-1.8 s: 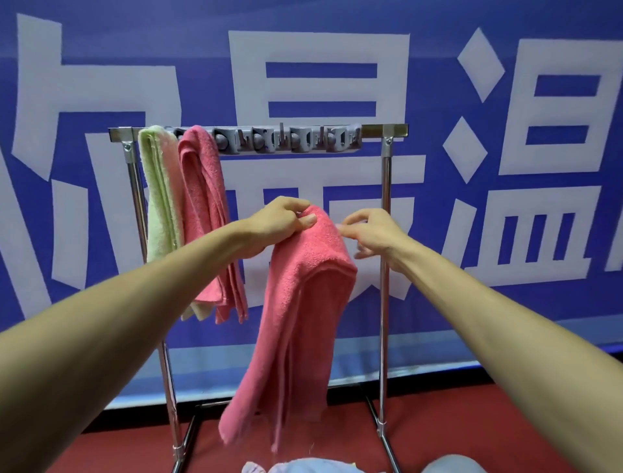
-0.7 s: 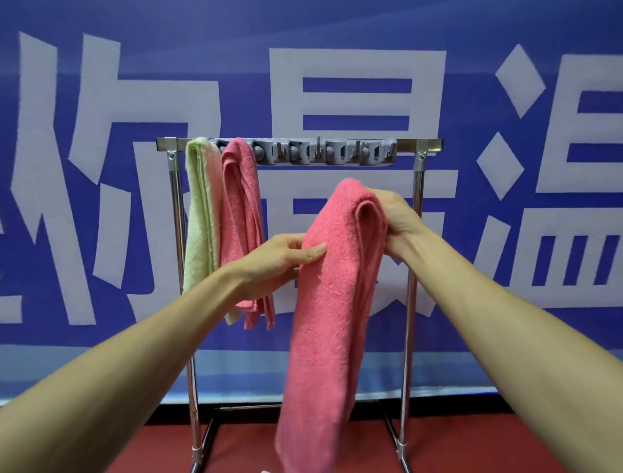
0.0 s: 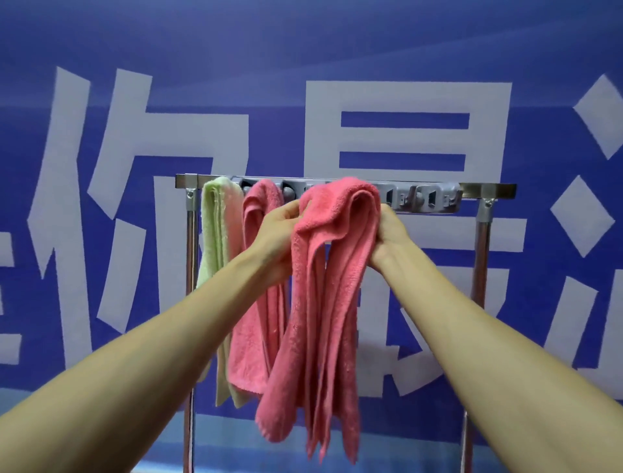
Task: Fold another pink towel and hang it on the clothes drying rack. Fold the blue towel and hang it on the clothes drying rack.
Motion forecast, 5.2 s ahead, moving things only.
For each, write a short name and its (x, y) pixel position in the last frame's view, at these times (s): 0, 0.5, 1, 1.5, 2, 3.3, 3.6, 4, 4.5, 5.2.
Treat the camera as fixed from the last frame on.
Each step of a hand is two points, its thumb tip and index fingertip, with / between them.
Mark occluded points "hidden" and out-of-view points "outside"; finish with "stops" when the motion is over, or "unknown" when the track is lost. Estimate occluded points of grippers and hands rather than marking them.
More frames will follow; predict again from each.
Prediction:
coral pink towel: (321, 307) (311, 281) (314, 289) (306, 299) (305, 379) stops
left hand: (328, 216)/(333, 202) (307, 190)/(306, 198) (310, 211)/(313, 218) (304, 217)/(315, 218) (302, 319)/(323, 316) outside outside outside outside outside
right hand: (349, 206)/(348, 204) (323, 205)/(326, 202) (320, 214)/(323, 220) (320, 222)/(321, 229) (368, 317)/(362, 317) outside outside outside outside outside

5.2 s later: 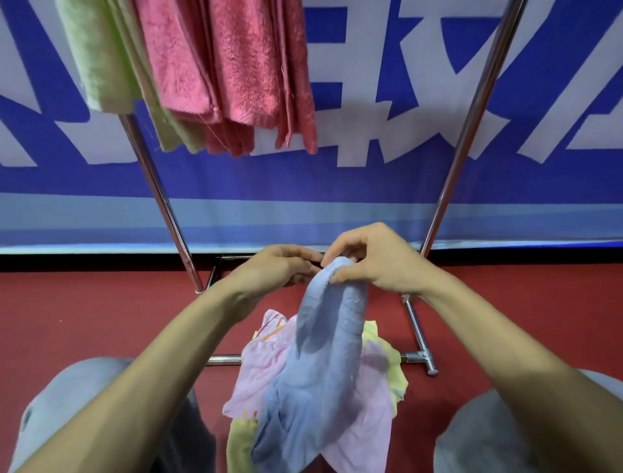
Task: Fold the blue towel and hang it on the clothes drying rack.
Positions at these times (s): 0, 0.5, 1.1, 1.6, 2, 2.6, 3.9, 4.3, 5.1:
light blue towel: (316, 366) (322, 355) (295, 336) (282, 312) (300, 318) (333, 317) (307, 358) (305, 363) (324, 351)
left hand: (308, 271)/(325, 266) (318, 272)/(316, 281) (266, 218)/(267, 221) (224, 205)/(242, 212) (273, 225)/(274, 231) (281, 275)/(276, 280) (308, 258)/(310, 260) (308, 262)/(309, 263) (314, 294)/(318, 243)
right hand: (328, 280)/(322, 268) (345, 259)/(341, 243) (325, 285)/(346, 284) (355, 293)/(363, 294) (355, 226)/(348, 234) (410, 207)/(406, 198) (322, 260)/(318, 258) (319, 285)/(310, 261) (339, 263)/(332, 257)

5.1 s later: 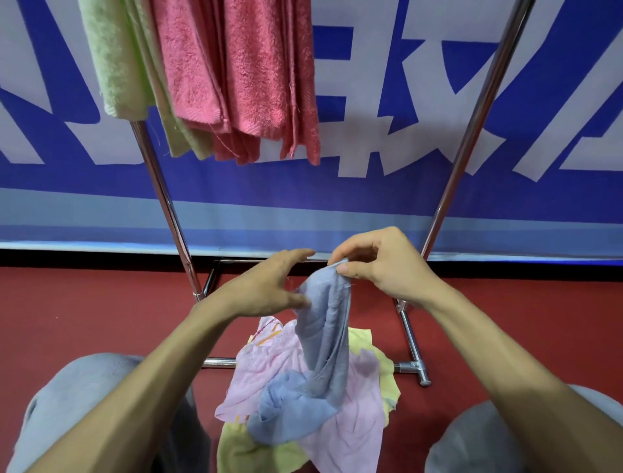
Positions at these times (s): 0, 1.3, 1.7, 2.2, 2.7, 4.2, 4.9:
light blue towel: (319, 356) (312, 317) (308, 319) (312, 323) (310, 250) (322, 321) (322, 330)
left hand: (311, 300)/(317, 251) (286, 218)/(282, 225) (275, 221)/(272, 226) (278, 223)/(278, 230) (233, 51)/(235, 53) (280, 202)/(286, 211) (287, 233)/(292, 240)
right hand: (337, 271)/(330, 265) (379, 219)/(371, 215) (379, 220)/(372, 215) (380, 225)/(374, 223) (419, 64)/(403, 52) (388, 208)/(383, 204) (380, 239)/(373, 232)

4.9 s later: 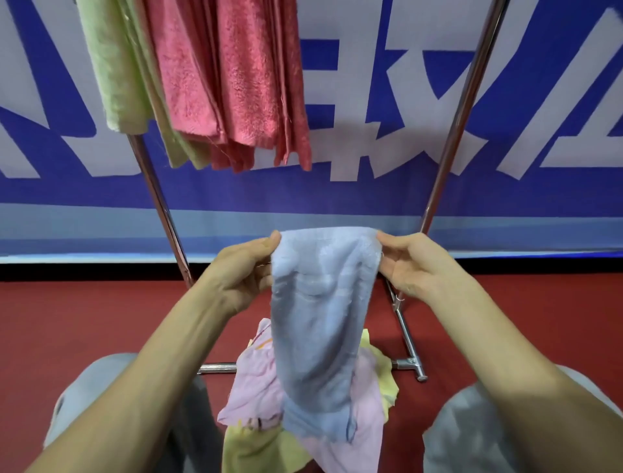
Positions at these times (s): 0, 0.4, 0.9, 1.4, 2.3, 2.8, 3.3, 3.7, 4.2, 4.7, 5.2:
light blue towel: (319, 327) (315, 342) (318, 353) (322, 348) (323, 327) (303, 316) (323, 252) (336, 210) (362, 246) (351, 220) (386, 228)
left hand: (283, 236)/(287, 243) (308, 254)/(315, 256) (313, 261)/(316, 256) (296, 259)/(309, 240) (315, 237)/(321, 246) (284, 206)/(298, 208) (289, 31)/(311, 39) outside (263, 83)/(302, 91) (324, 69)/(349, 141) (375, 18)/(392, 30)
right hand: (371, 238)/(364, 233) (329, 250)/(328, 247) (321, 261)/(320, 253) (334, 251)/(331, 242) (339, 243)/(335, 221) (318, 289)/(310, 277) (345, 202)/(330, 200) (365, 147)/(352, 151) (366, 70)/(358, 84) (386, 9)/(389, 24) outside/(418, 30)

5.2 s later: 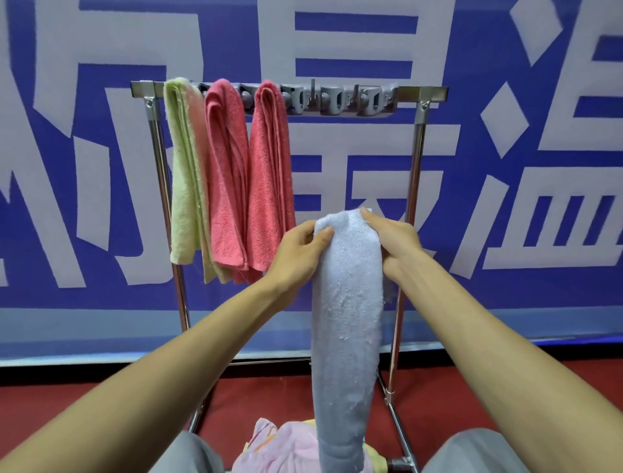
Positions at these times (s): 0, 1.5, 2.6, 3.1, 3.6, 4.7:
light blue towel: (347, 327) (324, 315) (348, 197) (339, 215) (314, 164) (316, 187)
left hand: (330, 226)/(339, 229) (314, 227)/(323, 233) (338, 168)/(354, 180) (329, 125)/(342, 131) (308, 62)/(313, 70) (302, 130)/(317, 126)
right hand: (354, 213)/(355, 221) (352, 222)/(349, 221) (368, 158)/(344, 167) (367, 102)/(359, 108) (336, 87)/(335, 83) (328, 127)/(331, 128)

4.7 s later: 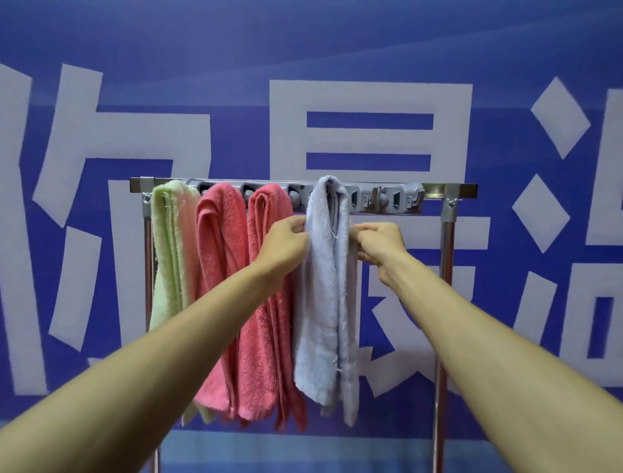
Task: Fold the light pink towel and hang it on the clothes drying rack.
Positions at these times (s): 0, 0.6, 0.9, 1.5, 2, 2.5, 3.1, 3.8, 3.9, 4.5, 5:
light blue towel: (326, 297) (318, 366) stops
left hand: (309, 239)/(328, 234) (316, 441)/(330, 426) outside outside outside outside outside outside outside outside outside
right hand: (341, 231)/(344, 231) (381, 412)/(370, 407) outside outside outside outside outside outside outside outside outside

